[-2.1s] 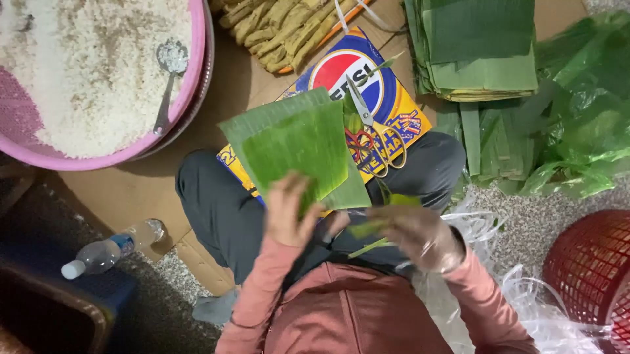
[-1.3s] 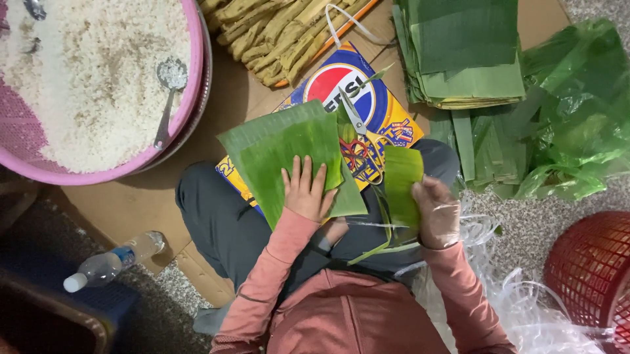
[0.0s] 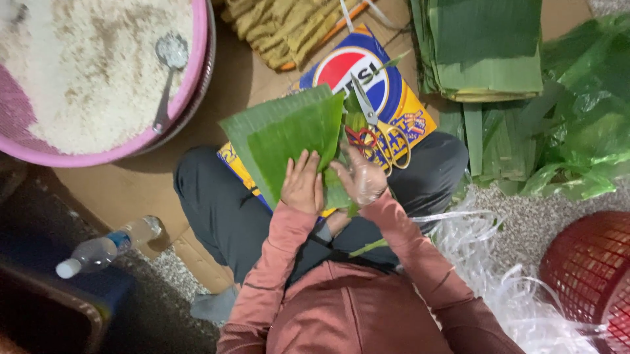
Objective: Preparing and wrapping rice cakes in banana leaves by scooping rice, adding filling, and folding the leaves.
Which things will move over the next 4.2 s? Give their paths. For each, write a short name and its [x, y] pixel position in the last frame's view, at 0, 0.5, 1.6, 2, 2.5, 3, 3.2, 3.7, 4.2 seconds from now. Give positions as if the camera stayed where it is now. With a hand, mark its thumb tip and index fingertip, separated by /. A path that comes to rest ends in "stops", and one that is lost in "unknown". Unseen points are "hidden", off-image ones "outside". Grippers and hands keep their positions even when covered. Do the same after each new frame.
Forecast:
bright green inner banana leaf: [293, 148] [298, 146] [239, 158] [229, 161] [223, 162] [237, 160] [251, 159] [324, 240] [358, 183]
yellow-green banana leaf strip: [353, 114] [353, 114] [362, 117] [377, 89] [316, 133] [306, 154] [304, 158] [313, 145] [320, 149]
left hand: [320, 175]/[318, 155] [291, 183]/[292, 166] [228, 188]/[236, 176] [221, 195]/[229, 180] [211, 201]/[219, 185] [228, 208]/[237, 196] [237, 206]/[249, 190] [296, 200]/[319, 189] [315, 179]/[319, 172]
right hand: [332, 165]/[341, 149] [370, 230]/[378, 230] [377, 115]/[377, 110] [395, 102]/[400, 99] [336, 153]/[348, 145] [320, 187]/[331, 185] [327, 185]/[335, 184] [303, 133]/[309, 115] [310, 131]/[306, 120]

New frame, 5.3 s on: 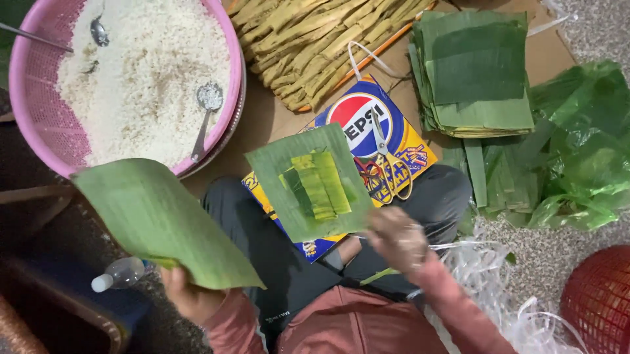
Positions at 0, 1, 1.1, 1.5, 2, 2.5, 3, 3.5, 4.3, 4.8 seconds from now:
bright green inner banana leaf: [165, 224] [302, 179] [303, 180] [301, 177] [315, 194] [319, 187] stops
metal spoon: [206, 118] [206, 118] [206, 118] [206, 118] [206, 118] [226, 85] [220, 94] [231, 86] [353, 174] [329, 177]
left hand: [179, 268]/[175, 234] [349, 197]/[337, 204] [346, 200]/[335, 208] [335, 205]/[328, 212] [324, 202]/[321, 200] [320, 204]/[318, 201] [324, 203]/[321, 199] [321, 204]/[320, 199] [314, 201]/[320, 198] [309, 203]/[316, 199]
right hand: [366, 231]/[367, 217] [355, 223]/[360, 218] [358, 214]/[362, 206] [341, 174]/[350, 172] [302, 185]/[296, 158] [238, 66]/[241, 62] [233, 100]/[231, 96] [255, 63]/[256, 65] [383, 169]/[380, 166] [358, 210]/[347, 206]

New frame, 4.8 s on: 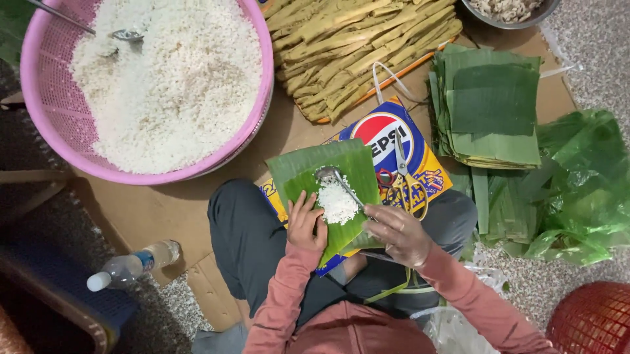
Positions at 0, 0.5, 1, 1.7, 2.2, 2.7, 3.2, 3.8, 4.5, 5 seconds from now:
metal spoon: [349, 193] [368, 207] [319, 94] [248, 65] stops
long piece of yellow filling: hidden hidden hidden hidden hidden [376, 54] [361, 82] [337, 188] stops
left hand: [317, 215]/[325, 212] [291, 204]/[294, 196] [287, 151]/[284, 149] [298, 157]/[295, 155] [299, 157]/[297, 155] [302, 158]/[299, 156] [294, 156]/[291, 156] [290, 156]/[287, 156] [293, 154]/[292, 154] [300, 157]/[296, 157]
right hand: [371, 229]/[362, 223] [403, 234]/[400, 225] [373, 74]/[372, 80] [385, 65]/[379, 62] [377, 47]/[372, 56] [380, 67]/[380, 52] [363, 93]/[375, 80] [348, 166]/[369, 167] [342, 102]/[343, 110] [334, 109]/[338, 111]

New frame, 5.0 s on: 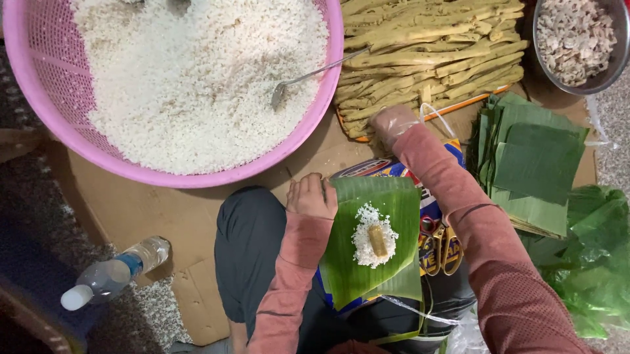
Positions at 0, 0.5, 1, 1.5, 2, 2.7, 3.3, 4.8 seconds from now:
metal spoon: [312, 74] [312, 74] [312, 74] [301, 84] [303, 103] [324, 97] [407, 251] [299, 81]
small piece of yellow filling: [375, 133] [377, 192] [368, 214] [368, 214] [368, 214] [368, 214] [368, 214] hidden
left hand: [328, 180]/[322, 178] [322, 175]/[320, 177] [324, 176]/[319, 176] [322, 173]/[319, 180] [324, 171]/[318, 174] [319, 169]/[317, 172] [309, 179]/[314, 172] [290, 257]/[287, 246]
right hand: [372, 132]/[377, 136] [373, 194]/[382, 198] [351, 107]/[379, 81] [304, 106]/[303, 89] [331, 88]/[327, 92] [369, 89]/[359, 92] [434, 273]/[429, 269] [388, 265]/[398, 250]

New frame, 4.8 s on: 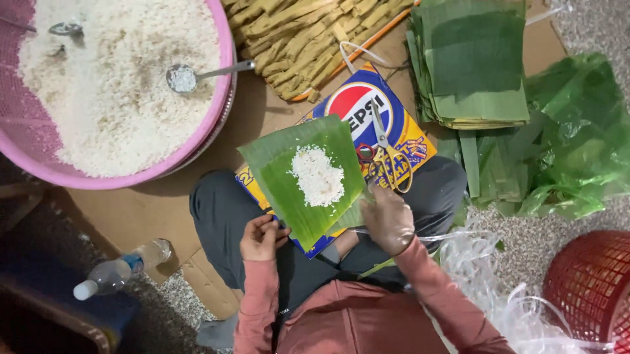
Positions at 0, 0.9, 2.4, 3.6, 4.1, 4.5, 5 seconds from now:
large outer banana leaf: [302, 175] [304, 179] [317, 183] [318, 187] [318, 185] [312, 186] [318, 189]
bright green inner banana leaf: [310, 183] [309, 185] [317, 185] [320, 194] [321, 195] [315, 193] hidden
left hand: [273, 227]/[271, 219] [289, 219]/[284, 223] [310, 193]/[306, 195] [309, 189]/[304, 193] [309, 198]/[301, 199] [308, 197]/[303, 199] [315, 201]/[305, 196]
right hand: [364, 205]/[371, 188] [343, 191]/[350, 190] [335, 193]/[334, 181] [327, 201]/[328, 190] [321, 199]/[318, 189] [313, 198]/[312, 189] [323, 191]/[314, 185]

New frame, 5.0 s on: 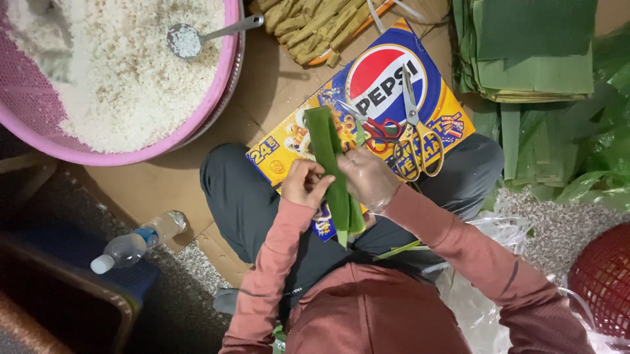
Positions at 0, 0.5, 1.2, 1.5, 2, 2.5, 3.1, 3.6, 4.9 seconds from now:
large outer banana leaf: [333, 172] [336, 166] [331, 151] [336, 158] [338, 155] [336, 153] [337, 153] [339, 149] [342, 166]
thin dark tying strip: [278, 185] [278, 185] [277, 173] [314, 144] [347, 159] [344, 157] [341, 164] [337, 159] [343, 163]
left hand: [332, 178]/[321, 173] [342, 172]/[323, 168] [344, 174]/[322, 160] [337, 155]/[314, 144] [353, 165]/[338, 159] [350, 165]/[335, 160] [345, 167]/[338, 160] [348, 166]/[337, 161] [335, 177]/[333, 175]
right hand: [341, 169]/[332, 161] [349, 164]/[351, 164] [282, 169]/[283, 168] [320, 158]/[329, 152] [367, 168]/[367, 166] [376, 137]/[362, 127] [355, 176]/[343, 167] [331, 152]/[331, 145] [358, 157]/[354, 151]

